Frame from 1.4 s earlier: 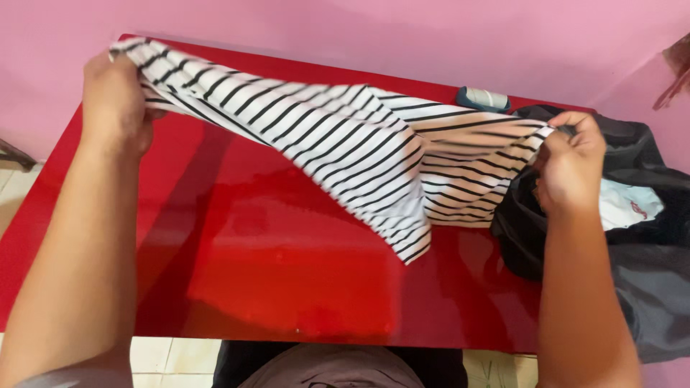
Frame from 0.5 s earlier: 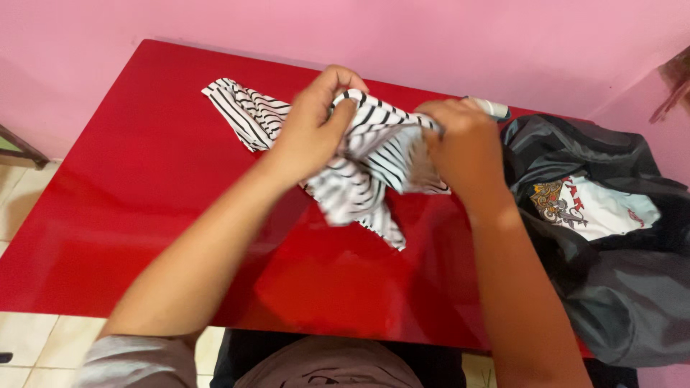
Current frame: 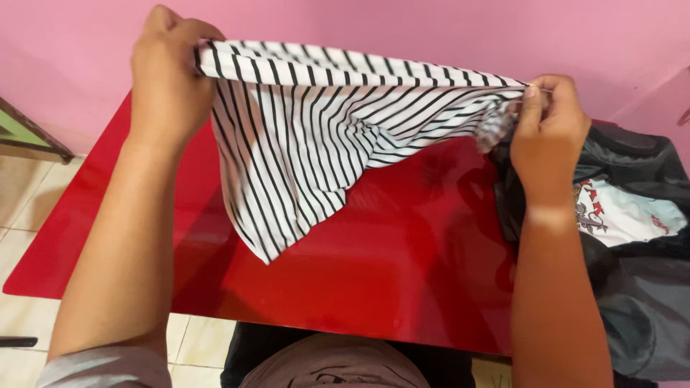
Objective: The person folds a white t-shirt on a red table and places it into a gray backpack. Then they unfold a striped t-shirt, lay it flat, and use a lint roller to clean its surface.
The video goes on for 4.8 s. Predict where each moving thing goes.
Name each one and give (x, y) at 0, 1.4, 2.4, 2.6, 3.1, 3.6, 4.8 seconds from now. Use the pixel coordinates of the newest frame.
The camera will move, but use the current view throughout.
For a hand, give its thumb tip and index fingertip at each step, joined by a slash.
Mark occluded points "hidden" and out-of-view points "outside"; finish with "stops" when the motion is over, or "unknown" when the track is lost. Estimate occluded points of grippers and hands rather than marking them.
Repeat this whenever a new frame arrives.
black and white striped t-shirt: (323, 124) (467, 150) (411, 144) (400, 117) (365, 181) (375, 55) (333, 182)
left hand: (204, 60)/(213, 44) (381, 174)/(389, 135) (291, 87)/(310, 68) (215, 67)/(225, 40) (292, 178)/(309, 139) (257, 65)/(277, 27) (175, 247)/(149, 262)
right hand: (534, 86)/(530, 90) (618, 130)/(610, 116) (568, 128)/(559, 127) (602, 142)/(593, 128) (455, 203)/(442, 165) (488, 100)/(486, 64) (486, 269)/(495, 243)

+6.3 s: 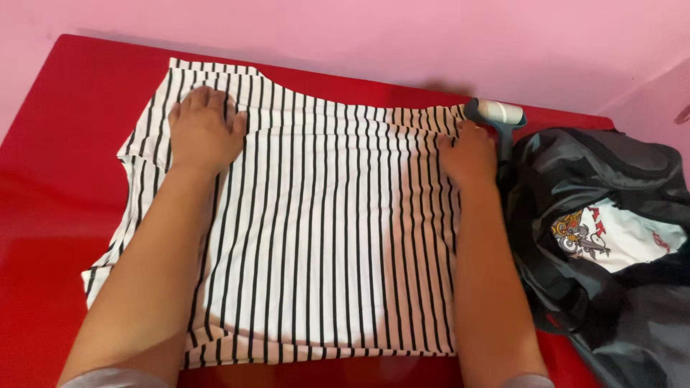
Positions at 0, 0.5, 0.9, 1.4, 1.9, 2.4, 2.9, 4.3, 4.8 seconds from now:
lint roller with teal handle: (498, 117) (498, 117) (495, 112) (434, 137) (443, 238) (399, 240) (251, 240) (111, 246) (110, 250)
left hand: (244, 111)/(222, 93) (250, 117)/(224, 92) (242, 133)/(222, 109) (235, 304)/(224, 254) (222, 325)/(205, 278) (264, 355)/(264, 330) (256, 331)/(252, 282) (100, 305)/(68, 260) (97, 299)/(69, 257)
right hand: (441, 133)/(460, 121) (489, 142)/(498, 125) (491, 134)/(491, 127) (452, 176)/(450, 165) (439, 299)/(439, 264) (404, 315)/(405, 276) (261, 381)/(240, 314) (258, 323)/(232, 286) (258, 323)/(233, 285)

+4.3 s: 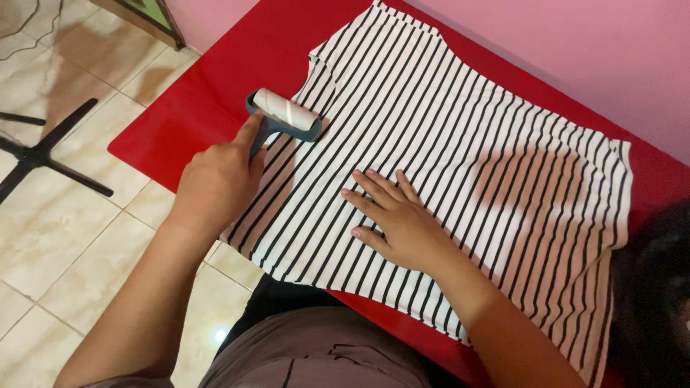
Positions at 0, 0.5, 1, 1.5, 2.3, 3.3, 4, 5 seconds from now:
lint roller with teal handle: (282, 119) (281, 121) (281, 125) (293, 105) (299, 96) (310, 79) (322, 59) (367, 38)
left hand: (262, 157)/(254, 115) (263, 151)/(256, 113) (256, 155)/(251, 118) (275, 133)/(268, 96) (280, 125)/(273, 87) (293, 103)/(285, 67) (307, 80)/(301, 51) (354, 55)/(350, 26)

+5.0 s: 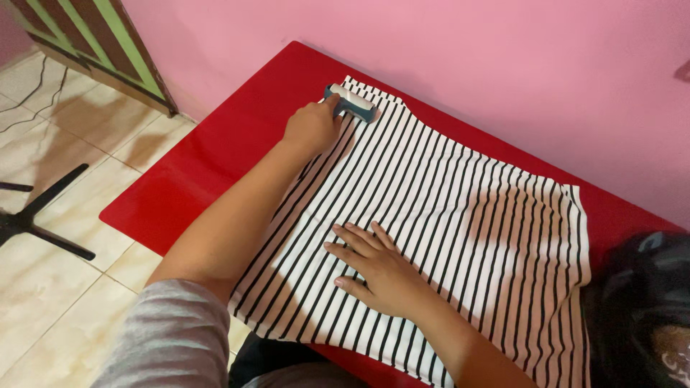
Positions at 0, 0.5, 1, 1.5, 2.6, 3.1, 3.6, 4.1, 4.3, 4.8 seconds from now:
lint roller with teal handle: (349, 105) (341, 117) (320, 149) (308, 161) (288, 182) (275, 197) (263, 213) (230, 250) (252, 258) (276, 234)
left hand: (338, 118)/(335, 94) (334, 126)/(322, 118) (306, 159)/(297, 148) (291, 179)/(285, 155) (271, 206)/(265, 173) (257, 222)/(251, 189) (240, 238)/(238, 207) (211, 270)/(209, 244) (226, 277)/(231, 251) (253, 267)/(249, 225)

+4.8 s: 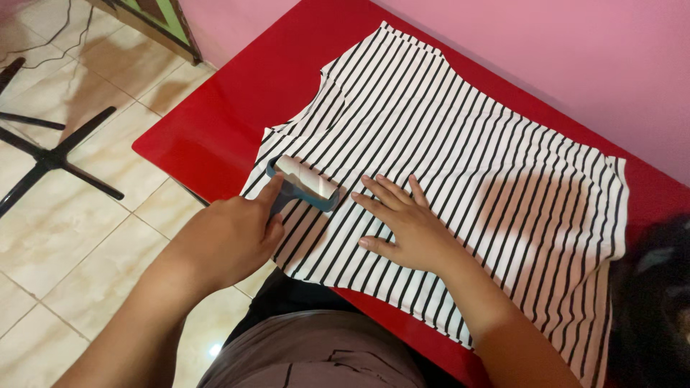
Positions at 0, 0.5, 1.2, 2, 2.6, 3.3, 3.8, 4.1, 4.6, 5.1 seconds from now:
lint roller with teal handle: (301, 186) (319, 162) (329, 146) (331, 139) (336, 129) (349, 115) (356, 104) (345, 118) (358, 104) (358, 101)
left hand: (277, 218)/(272, 176) (302, 197)/(289, 155) (315, 181)/(300, 141) (317, 174)/(304, 132) (317, 163)/(309, 121) (330, 149)/(321, 110) (339, 129)/(333, 94) (327, 146)/(320, 109) (339, 130)/(334, 92) (341, 127)/(335, 92)

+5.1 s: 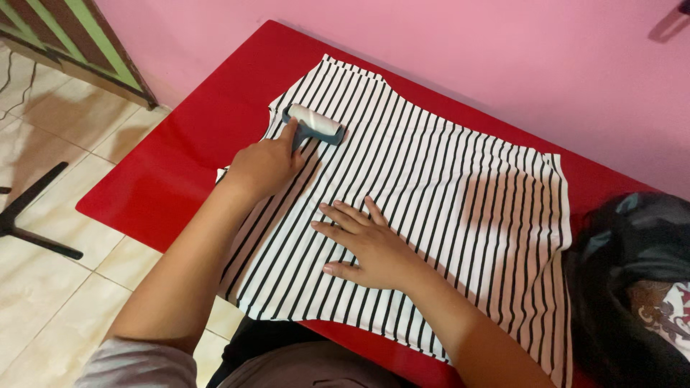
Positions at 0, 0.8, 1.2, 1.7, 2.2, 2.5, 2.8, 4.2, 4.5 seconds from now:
lint roller with teal handle: (312, 126) (322, 114) (320, 114) (320, 112) (344, 75) (352, 81) (333, 114) (299, 165) (293, 165)
left hand: (297, 152)/(289, 120) (309, 137)/(299, 105) (302, 138)/(294, 106) (306, 133)/(299, 102) (337, 96)/(327, 65) (342, 101)/(335, 76) (321, 131)/(313, 112) (281, 197)/(279, 160) (275, 196)/(272, 159)
right hand: (322, 271)/(314, 225) (322, 270)/(314, 226) (321, 271)/(311, 226) (320, 272)/(311, 227) (320, 271)/(310, 227) (320, 273)/(312, 228) (322, 272)/(313, 227) (328, 258)/(322, 229) (336, 257)/(330, 230)

